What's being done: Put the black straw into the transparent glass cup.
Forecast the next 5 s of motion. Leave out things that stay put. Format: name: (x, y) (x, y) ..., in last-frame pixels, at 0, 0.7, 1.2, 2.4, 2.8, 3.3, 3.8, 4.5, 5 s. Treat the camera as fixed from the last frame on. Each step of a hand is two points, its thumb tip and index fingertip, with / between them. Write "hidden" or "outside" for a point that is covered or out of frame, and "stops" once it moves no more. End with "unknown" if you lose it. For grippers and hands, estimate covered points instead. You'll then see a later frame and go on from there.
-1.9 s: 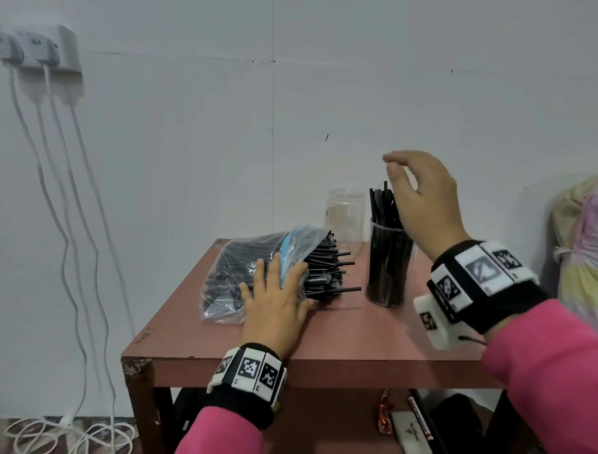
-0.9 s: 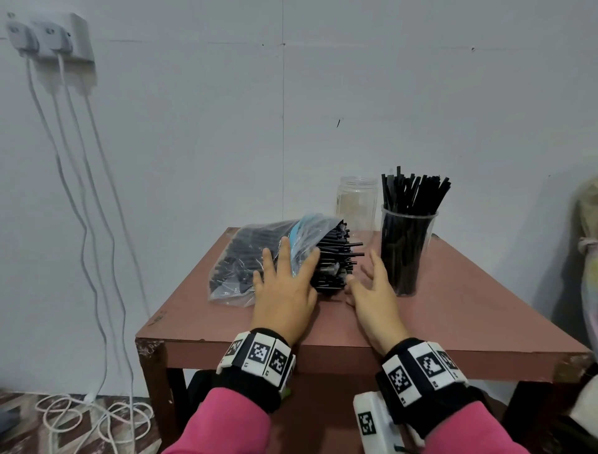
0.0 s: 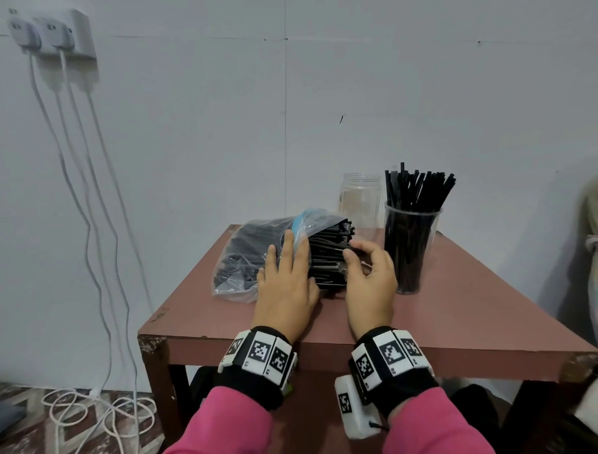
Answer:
bunch of black straws: (322, 247) (327, 247) (335, 248) (352, 251) (374, 249) (425, 237) (438, 209) (402, 227) (420, 228)
left hand: (312, 278)/(305, 238) (311, 284)/(306, 239) (309, 273)/(296, 231) (309, 274)/(297, 233) (308, 273)/(298, 233) (324, 269)/(316, 236) (303, 225)/(301, 209) (338, 258)/(355, 265) (366, 275)/(378, 289)
right hand: (345, 249)/(346, 243) (340, 249)/(361, 227) (351, 248)/(373, 233) (374, 241)/(365, 235) (406, 237)/(399, 233) (454, 215)/(448, 216) (467, 174)/(460, 179) (399, 194)/(393, 194) (426, 182)/(455, 150)

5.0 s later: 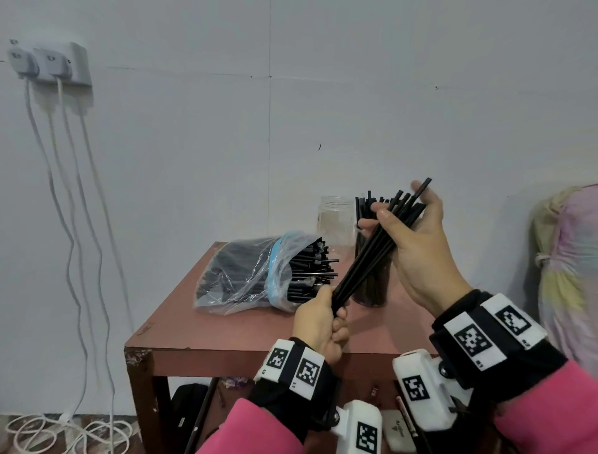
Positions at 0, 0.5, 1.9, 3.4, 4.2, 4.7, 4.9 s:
bunch of black straws: (378, 249) (368, 241) (423, 176) (388, 219) hidden hidden hidden
left hand: (336, 290)/(345, 302) (332, 283)/(339, 288) (396, 244)/(374, 219) (397, 244)/(369, 211) (396, 244)/(369, 210) (392, 258)/(346, 215) (360, 245)/(330, 211)
right hand: (380, 211)/(403, 185) (368, 205)/(390, 178) (428, 145)/(427, 146) (385, 179)/(381, 156) (387, 176)/(384, 166) (386, 198)/(383, 180) (377, 222)/(373, 220)

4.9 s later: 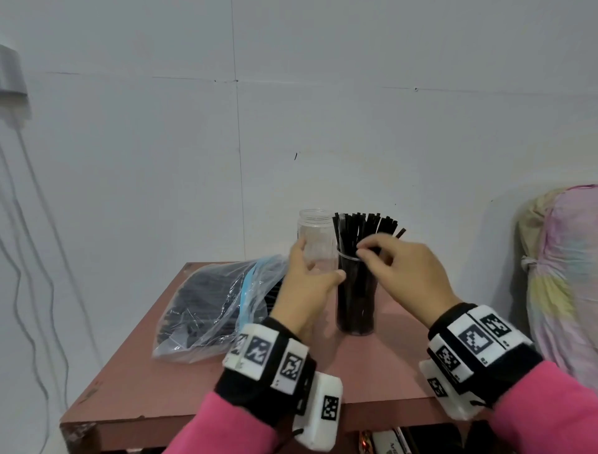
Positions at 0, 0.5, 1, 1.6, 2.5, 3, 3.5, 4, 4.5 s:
bunch of black straws: hidden hidden hidden (288, 331) (290, 316) (295, 312) (303, 311) (311, 311) (312, 318)
left hand: (342, 275)/(307, 234) (264, 328)/(280, 302) (278, 345)/(271, 279) (276, 330)/(261, 294) (265, 332)/(265, 293) (263, 332)/(264, 292) (258, 332)/(264, 292) (258, 330)/(278, 294) (259, 333)/(288, 303)
right hand: (360, 248)/(356, 245) (358, 262)/(360, 249) (293, 313)/(296, 291) (292, 326)/(300, 320) (305, 310)/(308, 304) (330, 299)/(334, 299) (321, 293)/(326, 302) (314, 299)/(314, 302) (302, 308)/(311, 308)

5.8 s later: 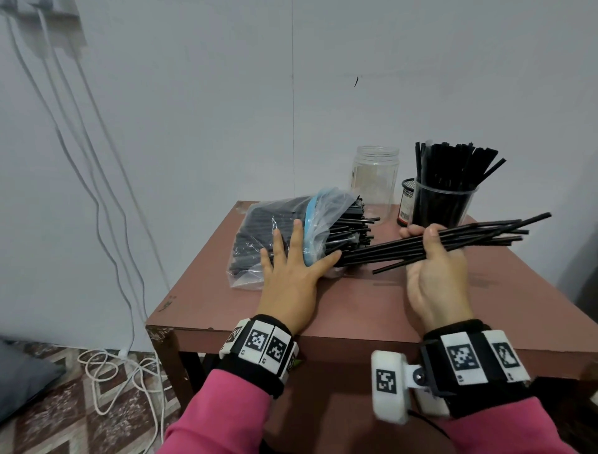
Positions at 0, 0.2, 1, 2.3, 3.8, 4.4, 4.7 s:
bunch of black straws: (430, 244) (464, 210) (442, 167) (410, 194) (476, 156) (464, 177) (466, 181)
left hand: (309, 270)/(338, 246) (312, 267)/(341, 247) (311, 270)/(343, 244) (346, 245)/(352, 244) (469, 200)/(435, 174) stops
right hand: (430, 230)/(431, 227) (449, 198)/(448, 195) (425, 163)/(430, 151) (381, 190)/(379, 181) (445, 147)/(465, 137) (455, 138)/(484, 71) (485, 115)/(479, 97)

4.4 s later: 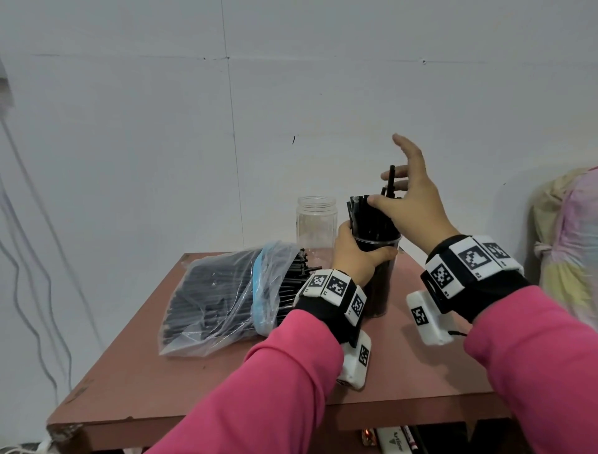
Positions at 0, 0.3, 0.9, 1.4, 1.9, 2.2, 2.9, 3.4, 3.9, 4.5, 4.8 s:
bunch of black straws: hidden hidden hidden hidden (287, 311) (283, 310) (284, 310) (285, 312) (296, 311) (298, 309) (308, 311)
left hand: (392, 249)/(363, 224) (392, 250)/(362, 224) (408, 247)/(354, 221) (263, 256)/(262, 222) (286, 325)/(275, 312) (248, 310)/(257, 304) (263, 315)/(259, 297) (261, 318)/(260, 296) (258, 317)/(256, 294) (259, 317)/(258, 293) (250, 323)/(276, 293)
right hand: (372, 195)/(385, 141) (391, 177)/(386, 161) (384, 197)/(381, 182) (347, 267)/(334, 266) (282, 318)/(293, 309) (294, 309)/(300, 304) (301, 301)/(305, 298) (307, 299)/(306, 299) (316, 295)/(330, 297) (312, 291)/(318, 292) (325, 291)/(327, 295)

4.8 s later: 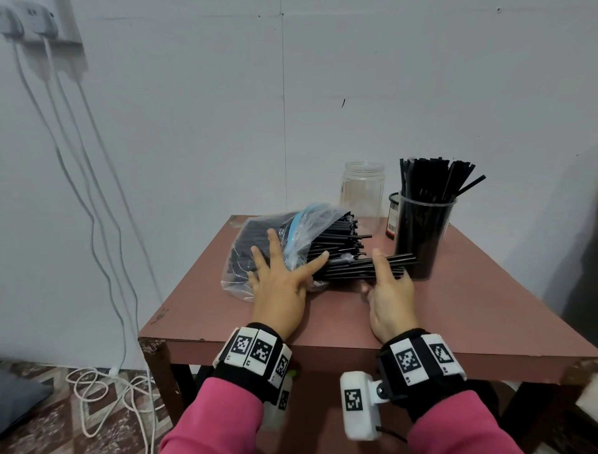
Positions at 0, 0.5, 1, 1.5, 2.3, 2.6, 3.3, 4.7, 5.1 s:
bunch of black straws: (355, 269) (370, 270) (394, 262) (462, 247) (412, 244) (455, 231) (474, 150) (434, 189) hidden
left hand: (300, 275)/(327, 248) (327, 282)/(330, 257) (323, 280)/(330, 254) (322, 256)/(316, 225) (343, 252)/(347, 264) (379, 236)/(381, 253) (459, 219)/(410, 185) (457, 215)/(411, 190) (383, 195)/(363, 172)
right hand: (373, 250)/(374, 255) (384, 250)/(382, 259) (413, 237)/(397, 247) (490, 216)/(476, 231) (394, 222)/(379, 243) (430, 210)/(420, 225) (459, 142)/(460, 147) (434, 158)/(435, 170) (464, 161)/(447, 158)

